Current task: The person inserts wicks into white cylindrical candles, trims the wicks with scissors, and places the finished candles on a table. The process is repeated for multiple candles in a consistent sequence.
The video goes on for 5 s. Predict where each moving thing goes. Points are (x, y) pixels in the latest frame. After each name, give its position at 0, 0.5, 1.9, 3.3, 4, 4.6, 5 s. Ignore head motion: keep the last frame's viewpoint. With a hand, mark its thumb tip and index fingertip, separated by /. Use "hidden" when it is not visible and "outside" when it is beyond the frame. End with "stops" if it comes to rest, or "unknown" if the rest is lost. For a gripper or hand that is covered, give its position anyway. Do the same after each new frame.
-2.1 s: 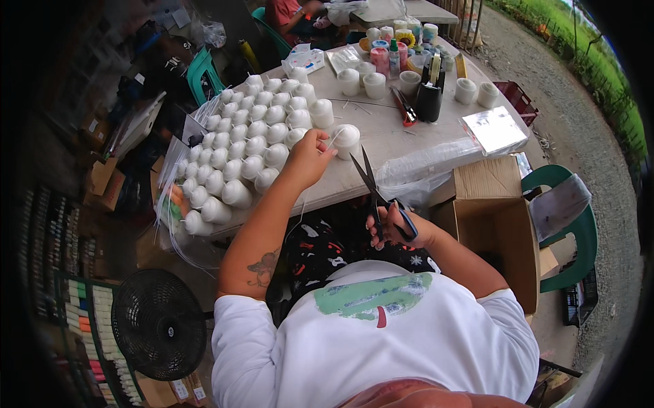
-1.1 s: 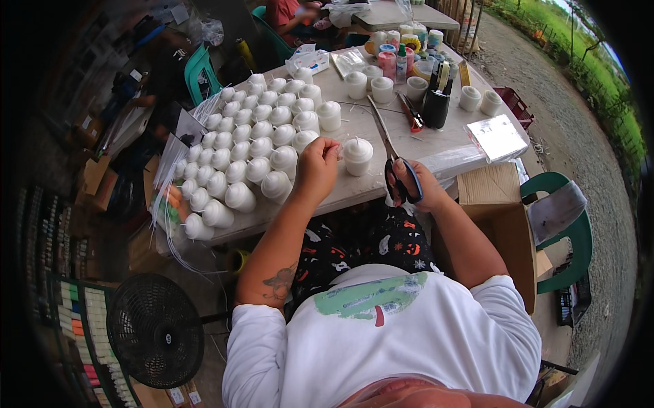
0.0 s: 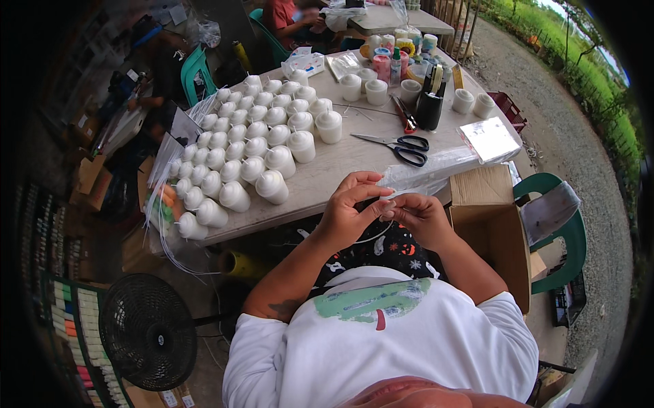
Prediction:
white cylindrical candle: (350, 88) (350, 88) (308, 196) (327, 191) (382, 190) (399, 226) (394, 179)
long white wick string: (376, 235) (378, 219) (340, 207) (365, 199) (315, 179) (346, 153) (412, 211)
left hand: (383, 200)/(383, 189) (393, 134)/(387, 126) (276, 188)/(311, 177) (325, 193)/(324, 177) (262, 173)/(278, 138) (269, 22)/(277, 19) (381, 174)/(350, 139)
right hand: (388, 210)/(382, 207) (425, 179)/(417, 180) (361, 218)/(360, 211) (374, 212)/(370, 201) (378, 214)/(396, 178) (406, 234)/(407, 225) (404, 175)/(391, 185)

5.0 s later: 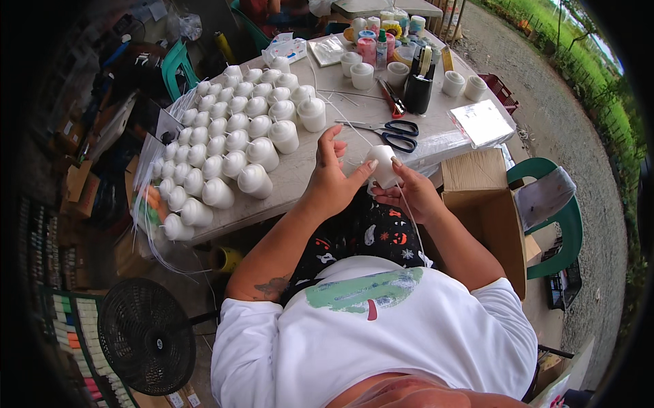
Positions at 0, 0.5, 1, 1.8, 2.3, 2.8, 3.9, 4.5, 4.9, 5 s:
white cylindrical candle: (383, 166) (340, 135) (343, 128) stops
long white wick string: (404, 199) (356, 190) (394, 204) (362, 159) (376, 168) (369, 162) (373, 158) (379, 177) (372, 176) (371, 175)
left hand: (370, 162)/(336, 125) (341, 153)/(333, 128) (375, 196)/(395, 180) (373, 177)/(378, 172) (372, 178)/(376, 169) (371, 174)/(381, 160) (385, 170)/(385, 166) (376, 169)/(375, 167) (367, 167)/(371, 157) (367, 167)/(371, 154)
right hand: (394, 162)/(380, 172) (364, 163)/(355, 161) (401, 215)/(393, 195) (400, 191)/(396, 179) (384, 179)/(383, 173) (382, 176)/(372, 172) (392, 172)/(384, 169) (383, 183)/(376, 184) (380, 177)/(371, 183) (377, 177)/(371, 183)

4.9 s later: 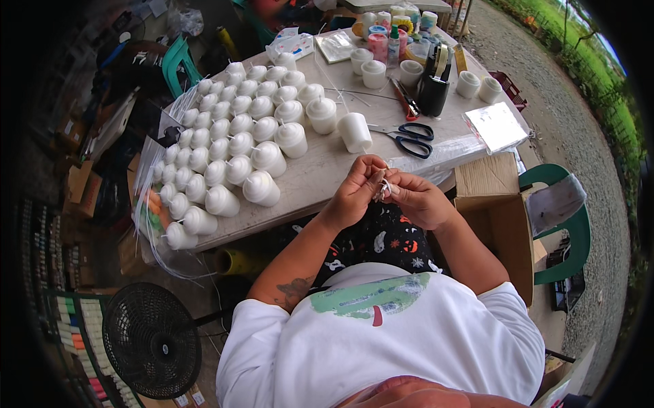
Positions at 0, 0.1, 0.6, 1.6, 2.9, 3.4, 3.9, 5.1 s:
long white wick string: (385, 186) (385, 185) (381, 179) (382, 180) (377, 175) (376, 174) (366, 172) (369, 164)
left hand: (380, 176)/(385, 165) (381, 176)/(384, 162) (379, 176)/(375, 157) (385, 179)/(375, 164) (372, 176)/(369, 178) (373, 177)/(371, 176) (356, 162)/(357, 162) (379, 177)/(393, 169)
right hand: (394, 188)/(385, 194) (391, 188)/(384, 194) (388, 191)/(387, 183) (393, 190)/(389, 183) (431, 146)/(420, 144) (397, 166)/(387, 164) (375, 183)/(375, 178) (388, 174)/(382, 169)

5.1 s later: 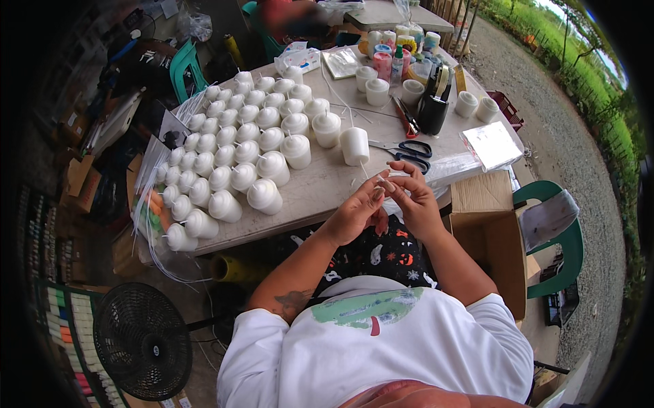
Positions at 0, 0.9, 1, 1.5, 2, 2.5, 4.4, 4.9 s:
long white wick string: (370, 178) (370, 194) (371, 193) (376, 192) (374, 189) (376, 194) (368, 193) (354, 178)
left hand: (379, 191)/(392, 183) (372, 185)/(377, 183) (370, 185)/(377, 184) (371, 182)/(377, 184) (376, 188)/(369, 189) (376, 191)/(369, 193) (376, 191)/(366, 198) (333, 184)/(337, 168)
right hand: (387, 188)/(382, 183) (381, 195)/(374, 200) (380, 195)/(375, 198) (380, 197)/(377, 191) (384, 197)/(374, 196) (385, 201)/(378, 200) (380, 207)/(382, 197) (363, 169)/(365, 128)

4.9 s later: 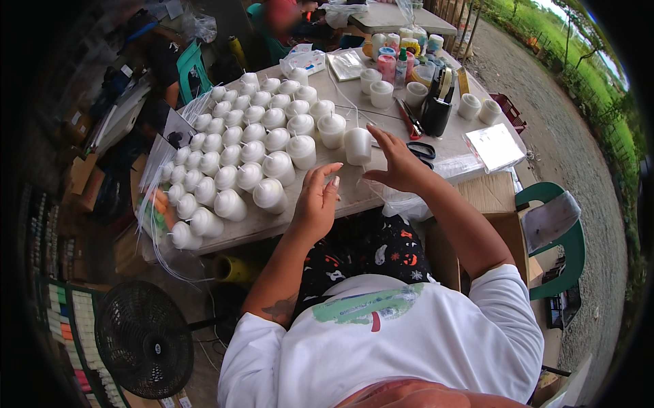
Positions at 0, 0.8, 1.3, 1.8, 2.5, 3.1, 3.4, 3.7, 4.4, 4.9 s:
scissors with dark blue handles: (414, 151) (414, 151) (414, 151) (414, 151) (417, 164) (606, 218) (562, 213) (436, 203) (426, 200) (430, 201)
white cylindrical candle: (357, 146) (418, 202) (401, 212) (368, 221) (344, 210) (359, 207) (355, 207) (365, 211) (364, 209) (326, 190)
long white wick string: (359, 178) (378, 199) (320, 241) (364, 169) (370, 168) (386, 158) (387, 156) (393, 156) (404, 154) (243, 204)
left hand: (338, 184)/(342, 168) (371, 203)/(382, 190) (349, 274)/(328, 214) (376, 245)/(368, 201) (363, 230)/(350, 198) (370, 222)/(355, 188) (364, 221)/(351, 187) (372, 224)/(360, 188) (371, 226)/(360, 188) (311, 192)/(309, 165)
right hand: (367, 170)/(370, 129) (454, 196)/(415, 182) (435, 195)/(399, 198) (380, 204)/(363, 210) (437, 179)/(438, 168) (515, 235)/(514, 186) (475, 231)/(485, 192) (490, 244)/(507, 203) (422, 239)/(422, 208) (426, 231)/(421, 220)

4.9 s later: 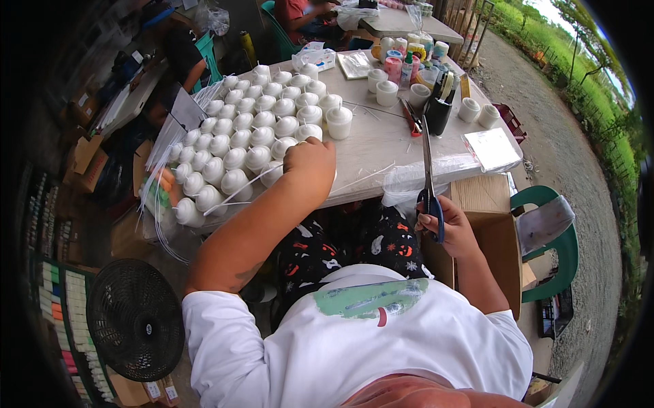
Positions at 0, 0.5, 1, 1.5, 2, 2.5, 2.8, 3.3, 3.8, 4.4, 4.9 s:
scissors with dark blue handles: (428, 189) (379, 192) (367, 157) (396, 144) stops
white cylindrical candle: (331, 175) (357, 137) stops
long white wick string: (250, 184) (301, 213) (315, 217) (340, 235) (317, 265) (275, 255) (301, 251) (357, 221) (352, 249) (378, 203) (370, 214)
left hand: (316, 177)/(316, 151) (336, 130)/(329, 129) (341, 120)/(334, 121) (328, 180)/(340, 179) (265, 192)/(276, 191) (150, 238)/(157, 226) (184, 263)/(181, 255) (348, 194)/(351, 183) (355, 183)/(363, 172) (371, 213)/(377, 205) (366, 200)/(364, 197)
right hand: (423, 219)/(419, 209) (402, 197)/(373, 226) (381, 153)/(363, 181) (397, 178)/(402, 167) (360, 256)/(347, 245) (354, 259)/(349, 257) (397, 230)/(394, 212) (364, 245)/(348, 224) (368, 199)/(359, 198) (383, 192)/(376, 190) (376, 204)/(369, 205)

